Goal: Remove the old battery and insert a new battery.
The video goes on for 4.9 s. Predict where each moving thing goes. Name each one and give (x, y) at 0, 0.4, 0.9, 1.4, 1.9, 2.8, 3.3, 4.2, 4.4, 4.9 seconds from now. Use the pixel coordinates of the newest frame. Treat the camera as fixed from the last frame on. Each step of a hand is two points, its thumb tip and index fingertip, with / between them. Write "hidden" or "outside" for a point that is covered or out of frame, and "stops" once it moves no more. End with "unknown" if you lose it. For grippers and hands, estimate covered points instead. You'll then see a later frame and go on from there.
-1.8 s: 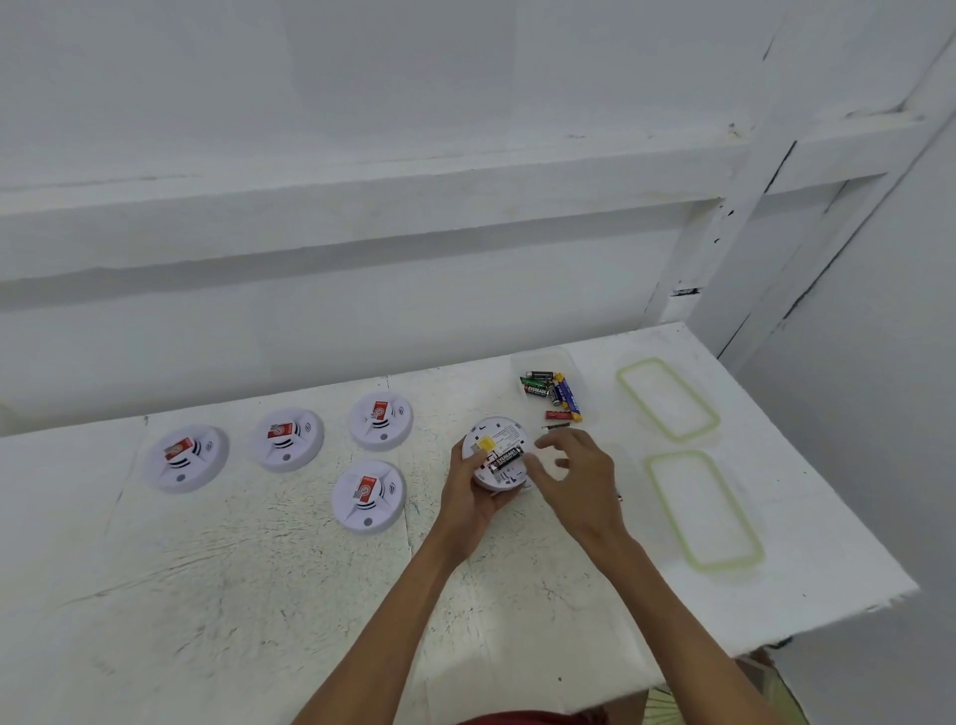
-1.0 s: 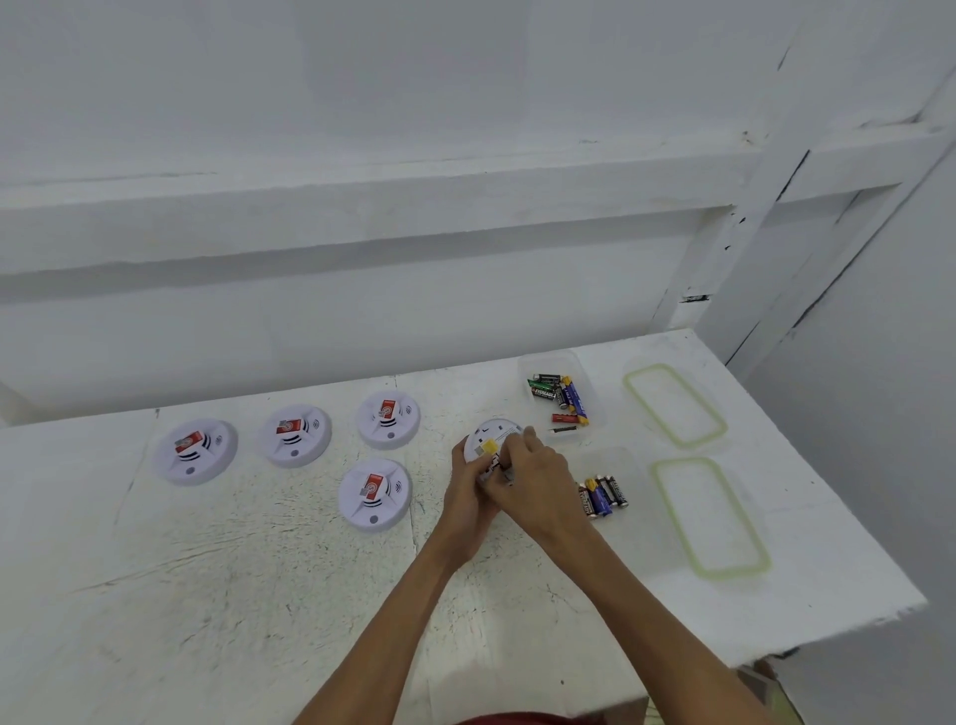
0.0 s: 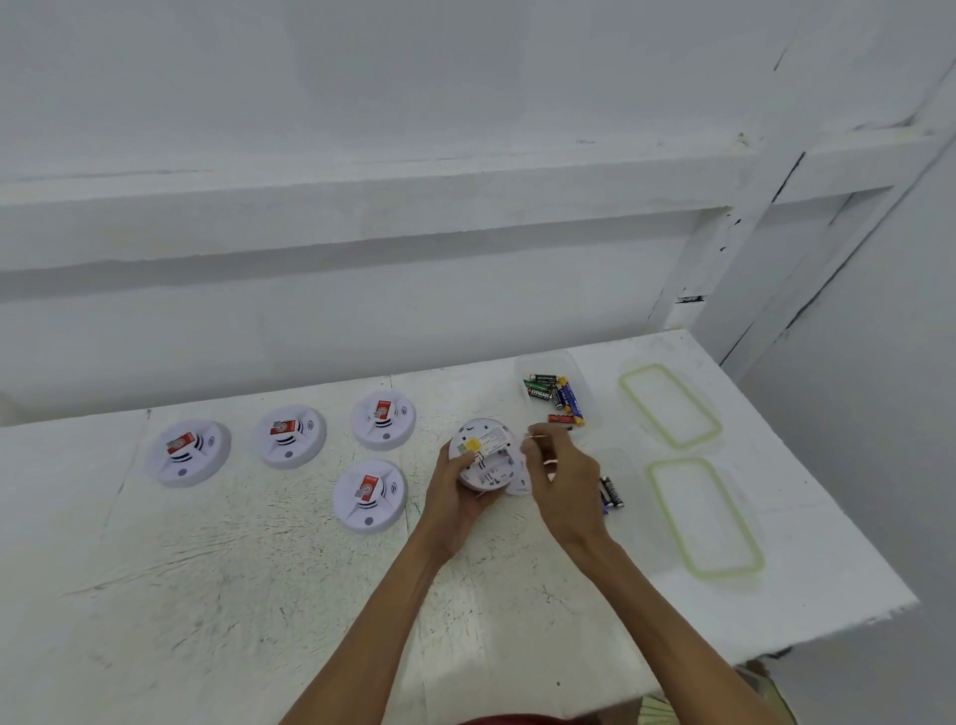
round white smoke alarm: (485, 454) (467, 450) (467, 449) (470, 446) stops
black AA battery: (544, 453) (605, 483) (602, 477) hidden hidden hidden hidden hidden hidden hidden
blue and yellow AA battery: (572, 405) (572, 405) (572, 405) (572, 405) (561, 409) (481, 448) (465, 457) stops
red AA battery: (562, 419) (562, 419) (562, 419) (562, 419) (562, 419) (562, 419) (562, 419) hidden hidden (536, 385)
left hand: (472, 456)/(476, 438) (464, 459)/(450, 437) (447, 450)/(453, 435) (445, 447)/(451, 429) stops
right hand: (531, 444)/(529, 431) (602, 482)/(597, 466) (598, 471)/(598, 468) (584, 415)/(564, 392) (567, 418)/(567, 409) (487, 436)/(499, 435) (483, 450)/(486, 451) (561, 412)/(547, 403) (565, 420)/(558, 418) (529, 391)/(532, 395)

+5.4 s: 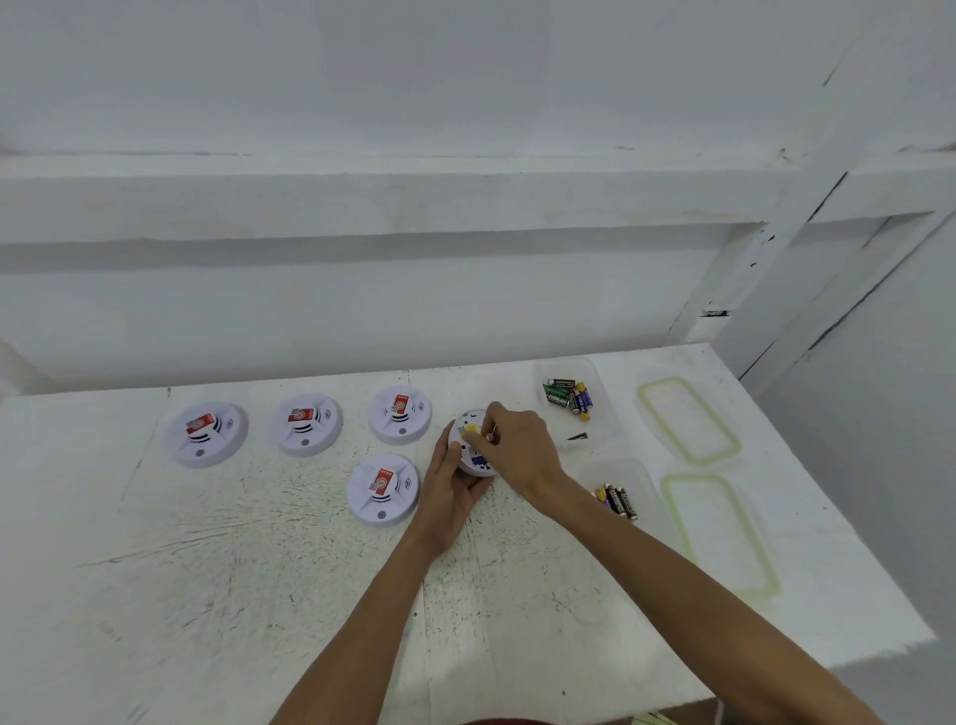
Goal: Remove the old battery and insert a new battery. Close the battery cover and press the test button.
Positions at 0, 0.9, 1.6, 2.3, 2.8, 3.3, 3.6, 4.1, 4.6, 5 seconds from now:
white battery cover plate: hidden hidden hidden hidden (514, 465) (485, 440) (483, 441) (487, 447) (500, 437) (499, 430)
left hand: (457, 446)/(465, 428) (465, 446)/(472, 429) (462, 447)/(462, 426) (457, 450)/(449, 424) (465, 441)/(448, 423) (453, 443)/(449, 422) (442, 442)/(474, 437) (441, 439)/(479, 438) (470, 447)/(478, 447) (469, 444)/(493, 454)
right hand: (469, 433)/(492, 437) (471, 453)/(472, 442) (472, 446)/(498, 422) (516, 461)/(531, 439) (490, 480)/(538, 452) (477, 467)/(489, 410) (478, 465)/(487, 408) (488, 475)/(480, 421) (485, 455)/(511, 408) (485, 451)/(508, 407)

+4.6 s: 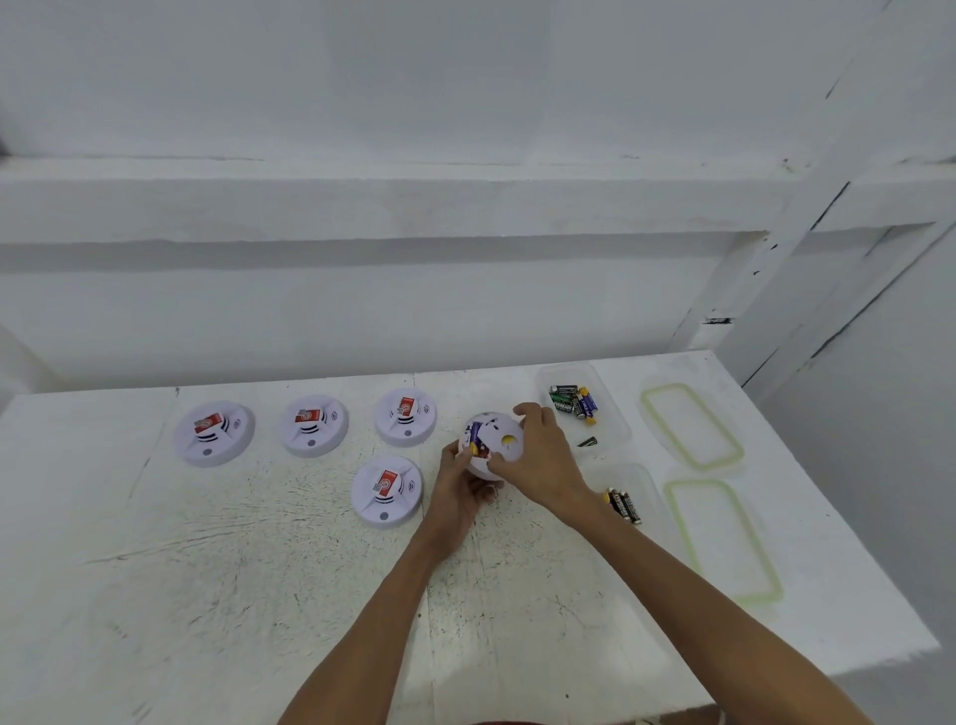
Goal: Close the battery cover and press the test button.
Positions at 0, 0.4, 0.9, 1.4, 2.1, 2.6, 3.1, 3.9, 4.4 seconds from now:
right hand: (490, 457)/(516, 411) (490, 454)/(513, 410) (496, 460)/(497, 413) (493, 458)/(503, 405) (496, 456)/(505, 403) (497, 460)/(502, 402) (499, 458)/(500, 400) (490, 458)/(512, 421) (482, 449)/(515, 421)

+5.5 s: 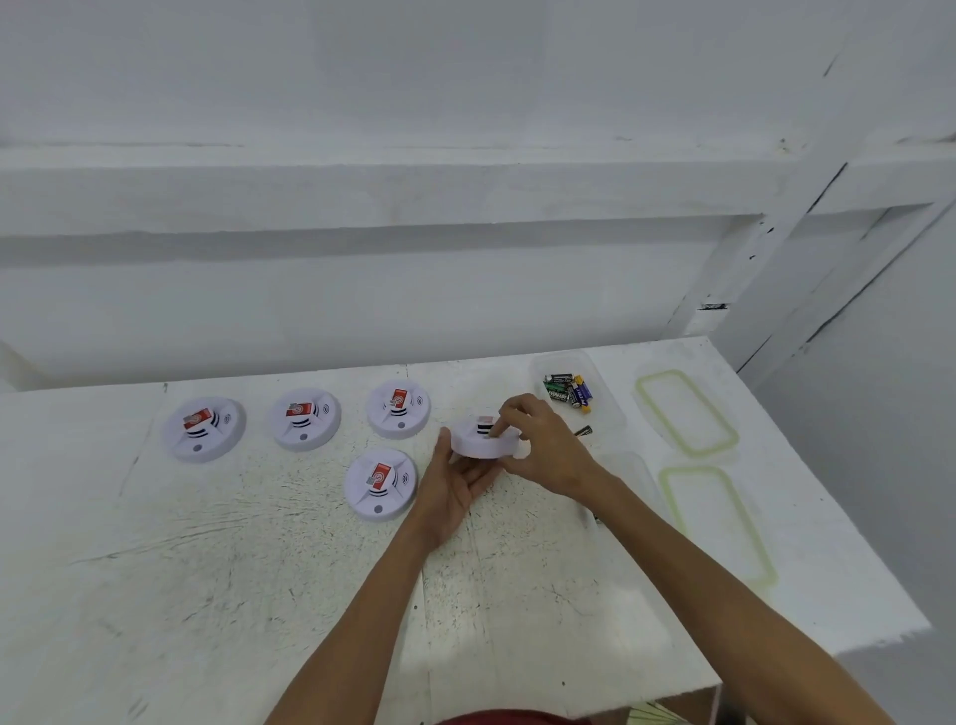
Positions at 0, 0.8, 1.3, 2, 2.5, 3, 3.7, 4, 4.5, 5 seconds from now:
left hand: (449, 433)/(476, 433) (495, 468)/(467, 421) (494, 468)/(467, 422) (490, 466)/(467, 421) (470, 452)/(470, 430) stops
right hand: (502, 459)/(494, 437) (504, 428)/(504, 429) (503, 427)/(503, 430) (508, 429)/(501, 432) (516, 436)/(507, 438) stops

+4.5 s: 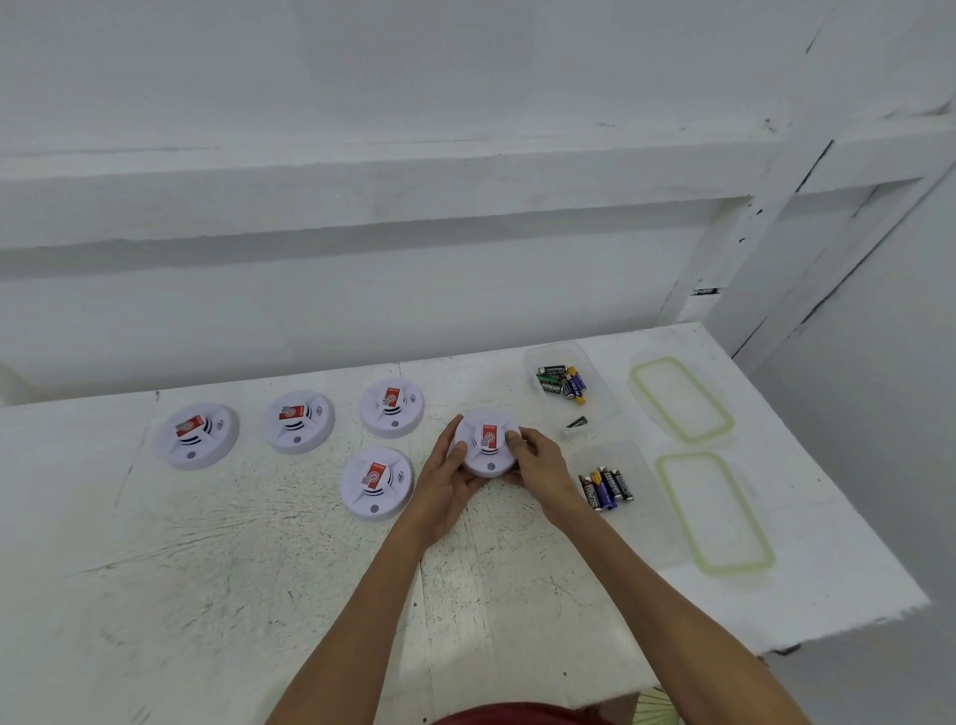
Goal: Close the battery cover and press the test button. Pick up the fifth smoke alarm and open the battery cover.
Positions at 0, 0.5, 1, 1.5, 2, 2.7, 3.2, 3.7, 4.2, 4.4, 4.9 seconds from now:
round white smoke alarm: (488, 442) (487, 442) (488, 443) (482, 428) (336, 431) (226, 503) stops
round white smoke alarm: (375, 483) (375, 483) (375, 483) (375, 483) (375, 483) (375, 483) (375, 483) (375, 482) (375, 481) (374, 482) (415, 457)
left hand: (465, 448)/(465, 426) (465, 448)/(465, 425) (464, 449)/(462, 427) (459, 432)/(459, 410) (306, 437)/(303, 425) (249, 532)/(212, 499) (261, 528)/(222, 502) (335, 500)/(278, 443) (398, 523)/(340, 454) (396, 520)/(351, 459) (401, 452)/(410, 446)
right hand: (509, 432)/(504, 433) (511, 433)/(504, 433) (511, 432)/(503, 433) (507, 418)/(499, 422) (361, 426)/(371, 413) (238, 530)/(256, 485) (259, 524)/(267, 480) (335, 474)/(318, 458) (380, 516)/(404, 439) (383, 519)/(404, 441) (435, 458)/(442, 459)

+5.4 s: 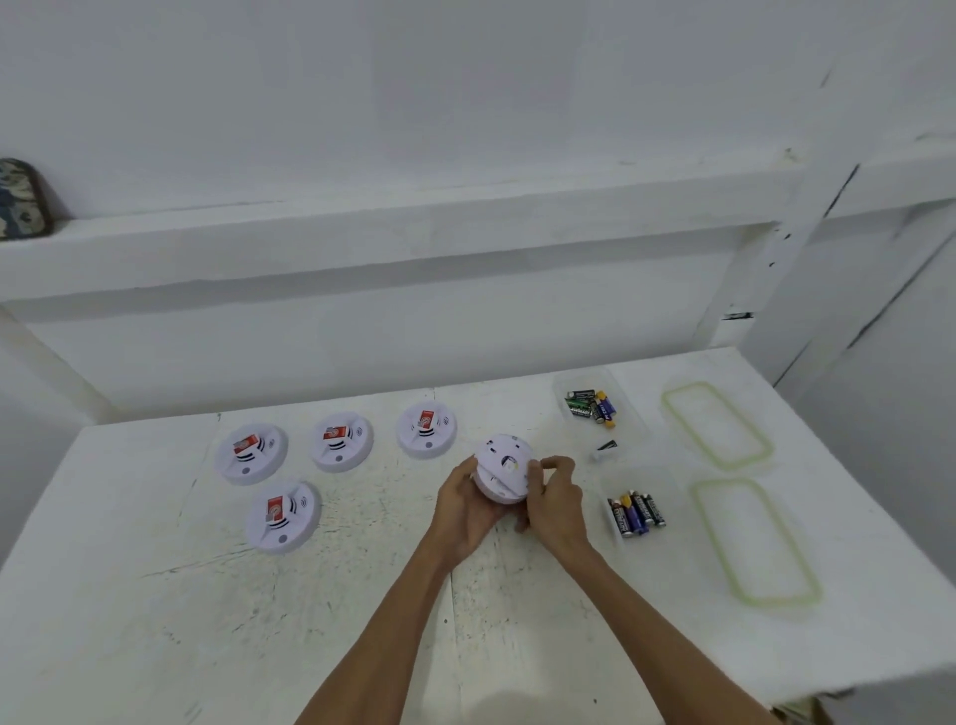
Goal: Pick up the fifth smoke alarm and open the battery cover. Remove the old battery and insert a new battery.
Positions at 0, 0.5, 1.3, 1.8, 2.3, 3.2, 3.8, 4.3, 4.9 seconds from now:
round white smoke alarm: (505, 469) (501, 468) (494, 470) (481, 477) (488, 475) (484, 485) (486, 483) (509, 482) (528, 497)
white battery cover plate: (506, 462) (496, 455) (489, 457) (522, 448) stops
black AA battery: hidden hidden hidden (477, 457) (491, 453) (485, 457) (480, 460) (548, 429) (631, 502)
left hand: (479, 463)/(507, 463) (473, 462)/(504, 464) (457, 458)/(496, 461) (438, 457)/(483, 454) (458, 459)/(494, 460) (473, 461)/(500, 466) (464, 455)/(496, 456) (470, 464)/(510, 466) (493, 473)/(530, 479)
right hand: (535, 462)/(541, 470) (487, 478)/(520, 449) (484, 479)/(514, 448) (529, 468)/(540, 459) (478, 457)/(492, 428) (460, 455)/(486, 443) (477, 463)/(473, 456) (539, 435)/(541, 421) (620, 505)/(622, 501)

